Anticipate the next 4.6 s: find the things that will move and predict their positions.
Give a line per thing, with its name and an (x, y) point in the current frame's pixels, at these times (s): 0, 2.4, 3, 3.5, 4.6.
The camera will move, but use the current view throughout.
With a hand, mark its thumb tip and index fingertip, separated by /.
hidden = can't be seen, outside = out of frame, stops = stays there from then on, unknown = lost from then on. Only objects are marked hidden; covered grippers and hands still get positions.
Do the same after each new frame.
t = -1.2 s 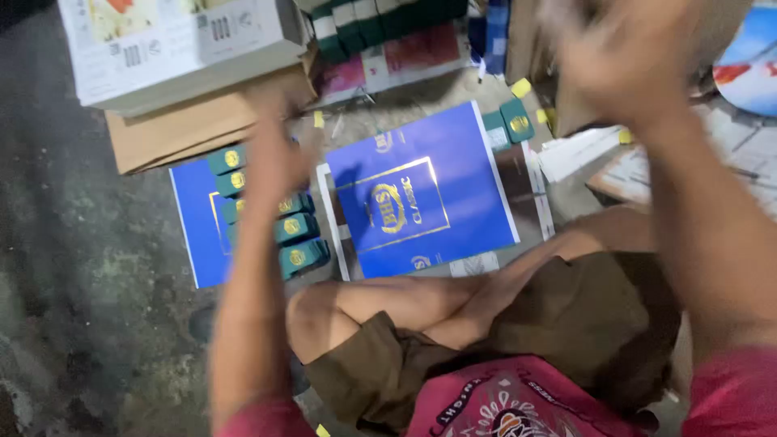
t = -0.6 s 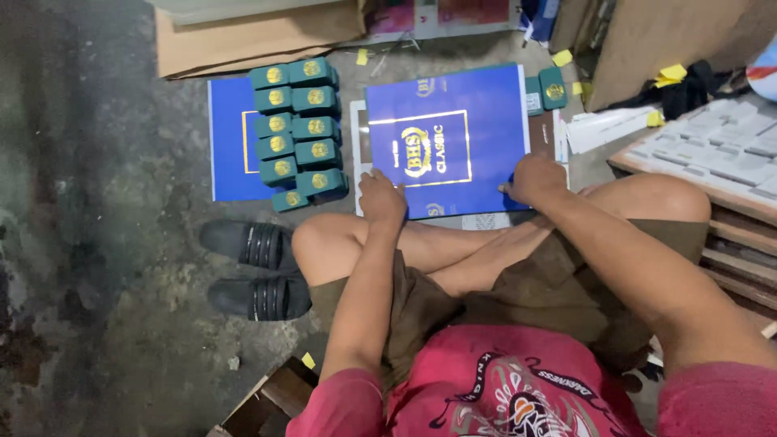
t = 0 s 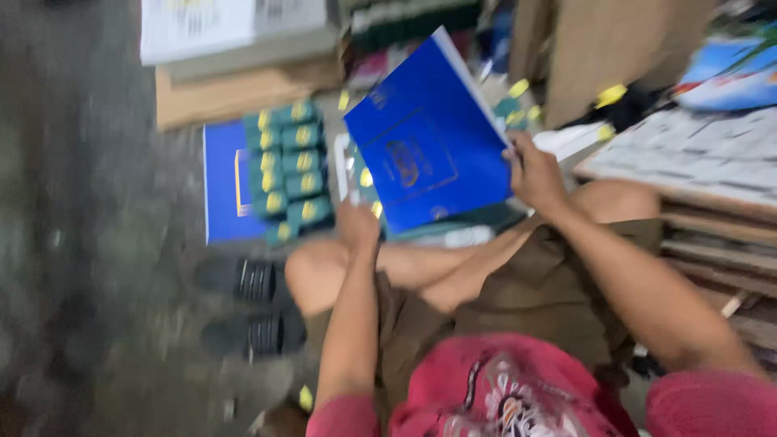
single green tag with QR code: (494, 144) (494, 144) (494, 144) (484, 160) (516, 138)
left hand: (362, 200)/(352, 202) (435, 251)/(414, 207) (396, 227)/(369, 207) (380, 225)/(365, 208) (379, 222)/(371, 211)

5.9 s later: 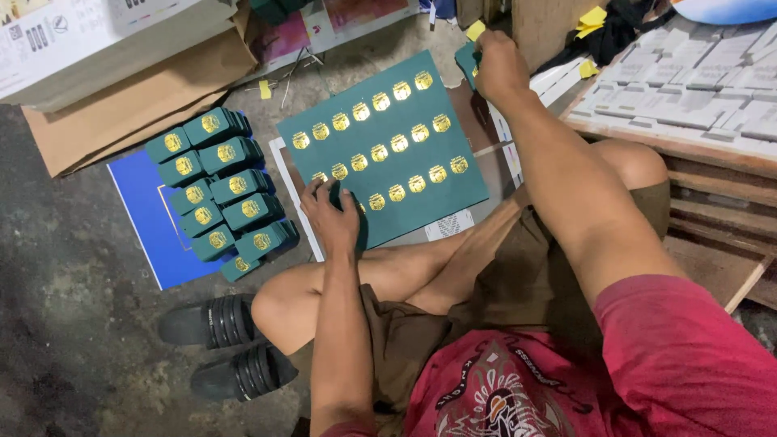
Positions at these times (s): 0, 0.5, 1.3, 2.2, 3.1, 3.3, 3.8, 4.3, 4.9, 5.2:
stack of green tags with gold logos and QR codes: hidden hidden hidden (414, 88) (428, 88) (428, 86) (431, 97) (426, 101) (421, 139) (419, 194)
left hand: (346, 194)/(336, 182) (382, 135)/(376, 121) (396, 84)/(385, 77) (395, 74)/(387, 52) (402, 81)/(395, 55) (401, 80)/(396, 58) (400, 81)/(391, 66) (423, 99)/(417, 106) (427, 151)/(405, 123) (393, 194)/(381, 182)
right hand: (490, 67)/(481, 49) (446, 104)/(440, 95) (440, 107)/(436, 101) (421, 68)/(416, 84) (428, 53)/(426, 68) (425, 51)/(425, 67) (435, 62)/(425, 81) (433, 72)/(433, 88) (442, 109)/(432, 115) (434, 195)/(431, 183)

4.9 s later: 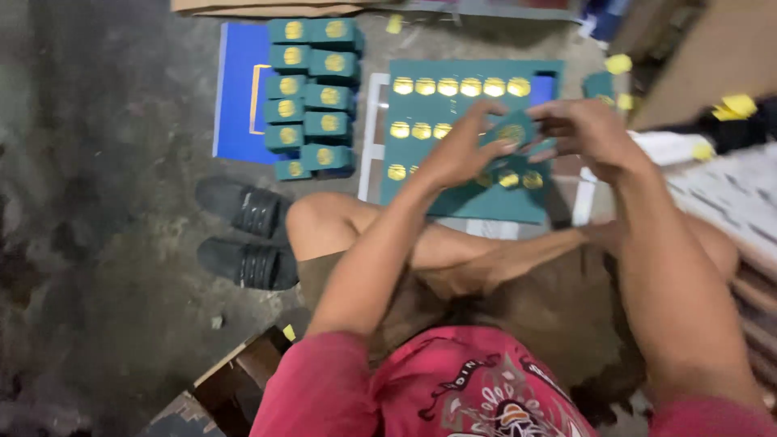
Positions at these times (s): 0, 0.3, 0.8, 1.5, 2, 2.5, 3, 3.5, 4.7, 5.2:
stack of green tags with gold logos and QR codes: (510, 135) (488, 186) (469, 235) (487, 284) (480, 292) (489, 271) (489, 276) (485, 252) (455, 258) (468, 275)
left hand: (511, 149)/(502, 112) (466, 174)/(457, 158) (461, 200)/(464, 200) (469, 246)/(472, 264) (474, 252)/(470, 285) (471, 268)/(485, 257) (474, 300)/(483, 256) (466, 223)/(471, 224) (450, 221)/(451, 230) (448, 224)/(459, 242)
right hand: (547, 114)/(533, 116) (501, 193)/(503, 181) (491, 257)/(490, 235) (520, 282)/(509, 275) (518, 295)/(507, 288) (552, 252)/(503, 246) (509, 276)/(499, 264) (506, 254)/(502, 245) (471, 282)/(473, 256) (489, 276)/(480, 260)

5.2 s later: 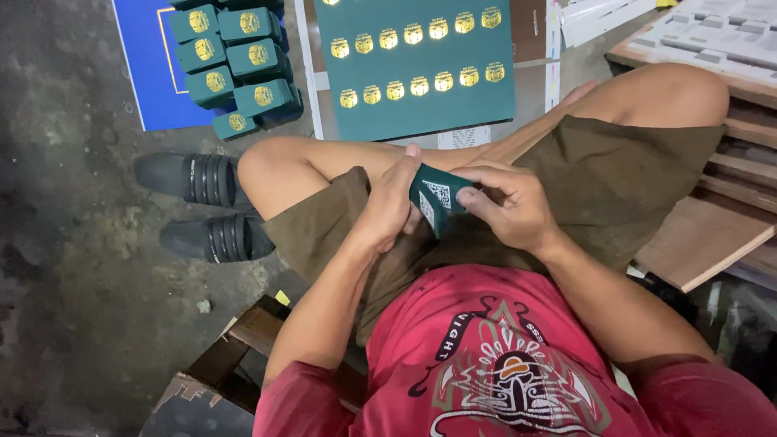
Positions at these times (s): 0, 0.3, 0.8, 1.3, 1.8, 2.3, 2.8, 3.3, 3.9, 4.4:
stack of green tags with gold logos and QR codes: (438, 198) (438, 179) (432, 182) (446, 177) (442, 199) stops
left hand: (407, 148)/(426, 170) (408, 136)/(422, 154) (411, 145)/(423, 162) (415, 148)/(420, 157) (425, 162)/(435, 183) (433, 168)/(444, 183) (435, 170)/(444, 187) (429, 164)/(438, 179) (424, 158)/(434, 175) (428, 163)/(439, 180)
right hand: (458, 191)/(447, 177) (447, 203)/(449, 160) (455, 202)/(447, 167) (472, 167)/(469, 158) (474, 184)/(465, 180) (476, 187)/(466, 186) (477, 188)/(466, 188) (477, 182)/(470, 174) (465, 212)/(467, 179) (478, 199)/(479, 175)

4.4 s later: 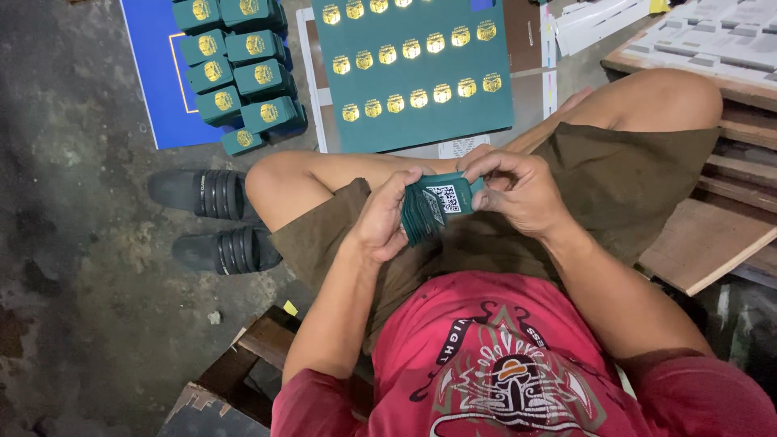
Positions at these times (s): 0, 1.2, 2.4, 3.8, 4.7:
stack of green tags with gold logos and QR codes: (435, 203) (439, 188) (441, 183) (440, 170) (444, 180)
left hand: (418, 167)/(429, 183) (409, 156)/(431, 174) (407, 158)/(418, 167) (399, 154)/(406, 142) (409, 158)/(400, 147)
right hand: (466, 200)/(468, 177) (474, 173)/(469, 162) (471, 162)/(468, 144) (468, 178)/(479, 135) (481, 155)/(474, 148)

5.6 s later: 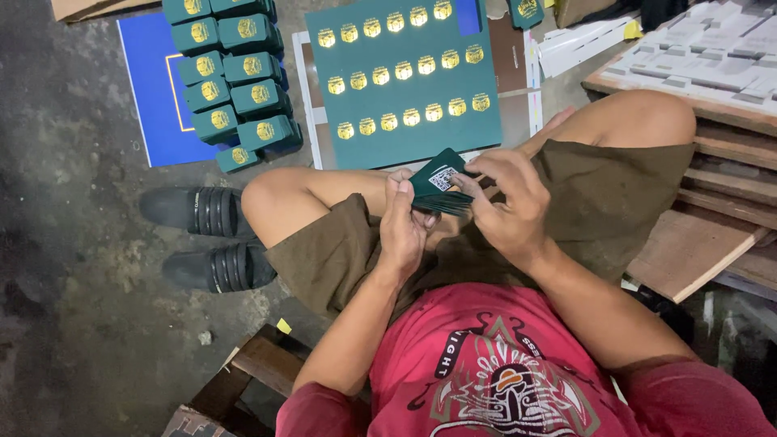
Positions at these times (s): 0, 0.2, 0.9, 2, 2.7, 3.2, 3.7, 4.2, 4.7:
stack of green tags with gold logos and QR codes: (439, 185) (434, 183) (396, 150) (386, 151) (385, 154) (390, 148) (388, 157) (408, 142) (419, 111)
single green tag with QR code: (526, 10) (526, 10) (526, 10) (526, 10) outside outside (507, 75) (544, 143) (576, 201)
left hand: (402, 182)/(412, 175) (398, 181)/(407, 173) (367, 143)/(381, 149) (353, 141)/(382, 141) (357, 144)/(380, 144) (361, 140)/(387, 144) (363, 152)/(379, 151) (375, 135)/(387, 135) (380, 103)/(381, 93)
right hand: (459, 168)/(467, 159) (458, 172)/(460, 166) (485, 73)/(487, 42) outside outside outside (493, 47)/(492, 42) (440, 153)/(428, 141) (460, 114)/(455, 96)

